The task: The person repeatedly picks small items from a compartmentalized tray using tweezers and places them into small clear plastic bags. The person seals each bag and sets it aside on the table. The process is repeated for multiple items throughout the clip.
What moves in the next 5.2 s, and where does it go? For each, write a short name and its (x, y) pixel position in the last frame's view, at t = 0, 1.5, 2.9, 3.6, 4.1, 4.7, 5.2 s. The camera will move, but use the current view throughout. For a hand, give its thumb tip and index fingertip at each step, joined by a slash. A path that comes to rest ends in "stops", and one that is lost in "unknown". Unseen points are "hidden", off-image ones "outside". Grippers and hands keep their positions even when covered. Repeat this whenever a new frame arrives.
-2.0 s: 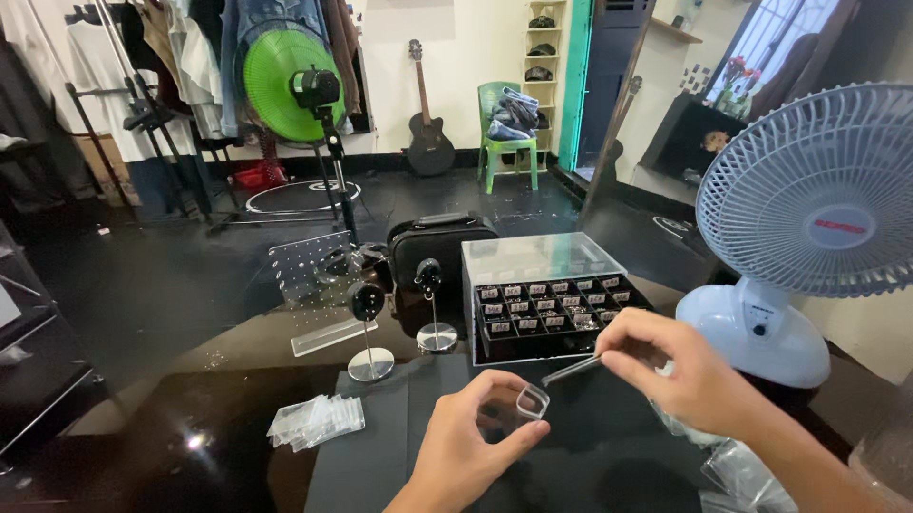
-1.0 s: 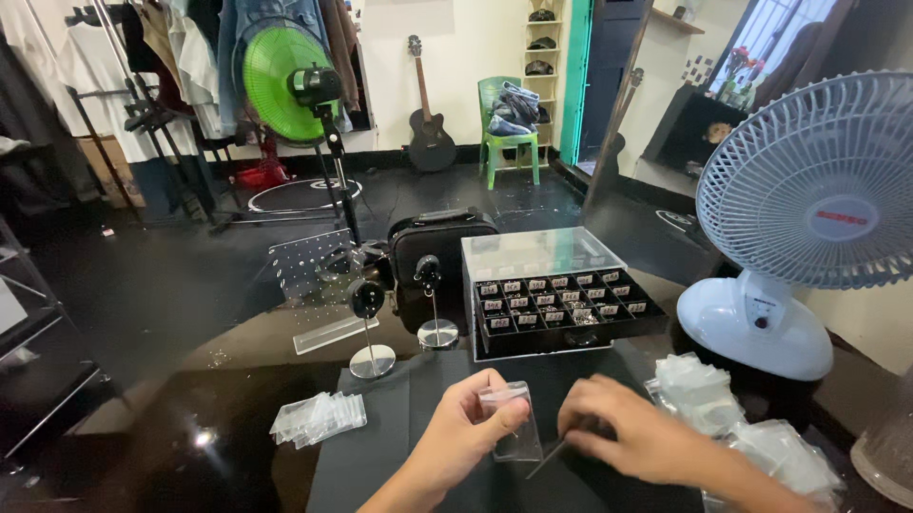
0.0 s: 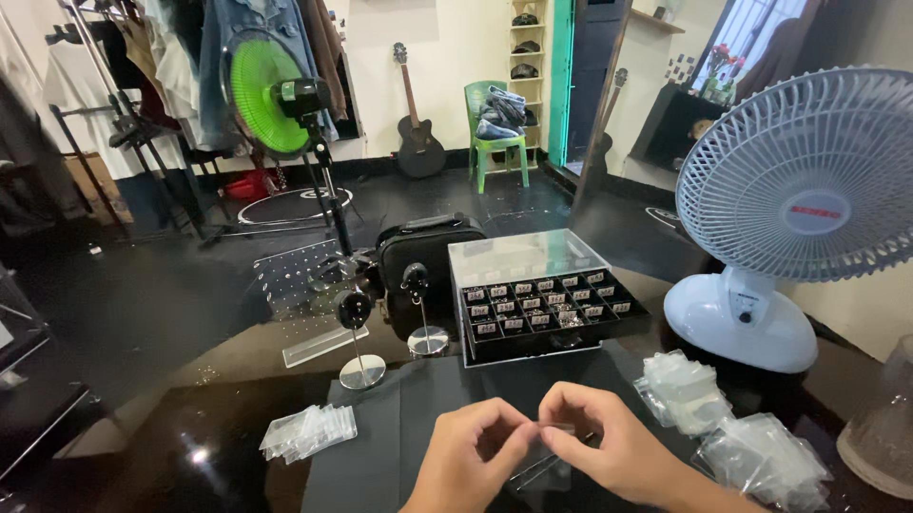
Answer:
small clear plastic bag: (544, 443) (527, 436) (310, 427) hidden hidden hidden hidden
small clear plastic bag: hidden hidden (676, 380) (596, 454) (530, 462) (536, 466) (535, 448)
left hand: (532, 429)/(526, 444) (537, 431)/(534, 433) (300, 386)/(302, 397) (544, 453)/(542, 435) (520, 431)/(540, 442) (525, 439)/(525, 446) (547, 469)/(526, 434)
right hand: (542, 430)/(550, 438) (542, 424)/(544, 435) (702, 399)/(698, 372) (606, 425)/(617, 425) (535, 439)/(541, 454) (535, 448)/(546, 454) (531, 434)/(544, 448)

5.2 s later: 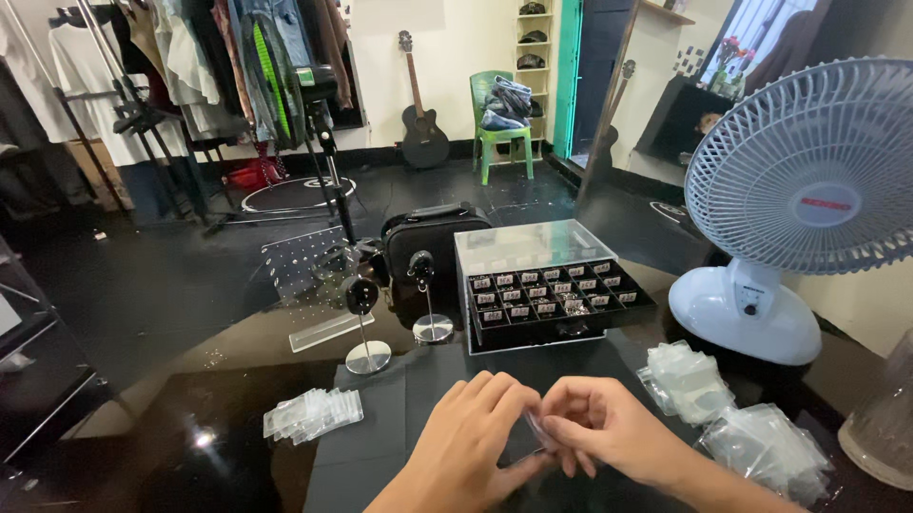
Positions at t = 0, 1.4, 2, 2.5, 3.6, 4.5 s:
metal tweezers: hidden (605, 289) (592, 297) (588, 296) (559, 313) (527, 445)
small clear plastic bag: (541, 433) (497, 408) (500, 409) (501, 412) (502, 402) (495, 404)
left hand: (552, 453)/(532, 420) (512, 416)/(505, 387) (513, 419)/(508, 388) (515, 422)/(509, 389) (519, 417)/(516, 390) (510, 391)/(486, 405)
right hand: (537, 420)/(549, 434) (654, 287)/(637, 288) (626, 297)/(625, 303) (625, 297)/(623, 301) (617, 303)/(612, 312) (555, 439)/(549, 435)

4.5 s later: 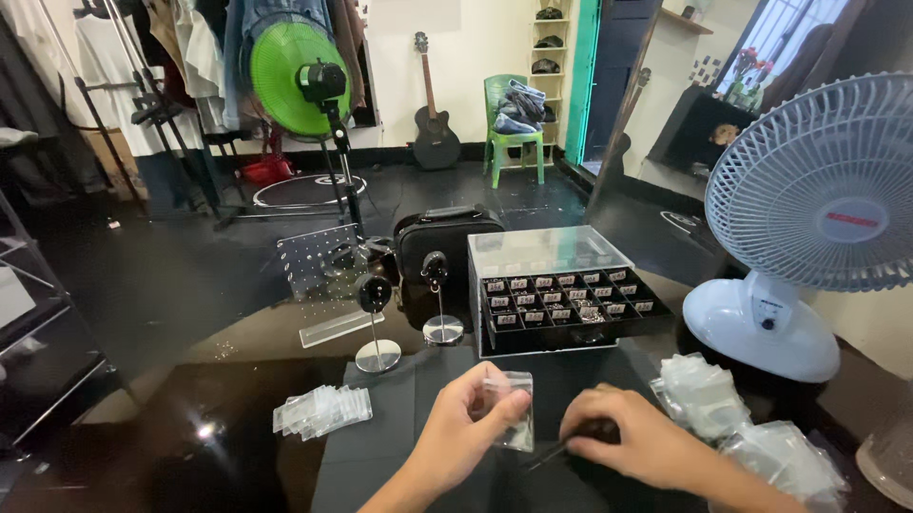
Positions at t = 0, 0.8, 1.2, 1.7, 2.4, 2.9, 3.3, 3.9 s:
metal tweezers: (552, 453) (593, 456) stops
small clear plastic bag: (511, 409) (571, 451) (565, 447) (551, 437) (348, 389) (336, 406) hidden hidden
left hand: (526, 396)/(501, 410) (548, 421)/(544, 436) (541, 426)/(538, 432) (544, 416)/(545, 425) (352, 376)/(366, 375) (349, 347)/(356, 350) (507, 437)/(510, 438) (511, 459)/(523, 470)
right hand: (568, 448)/(561, 443) (558, 426)/(560, 432) (560, 425)/(562, 430) (562, 419)/(566, 424) (664, 343)/(660, 370) (700, 377)/(714, 376) (711, 381)/(725, 379) (711, 357)/(712, 367)

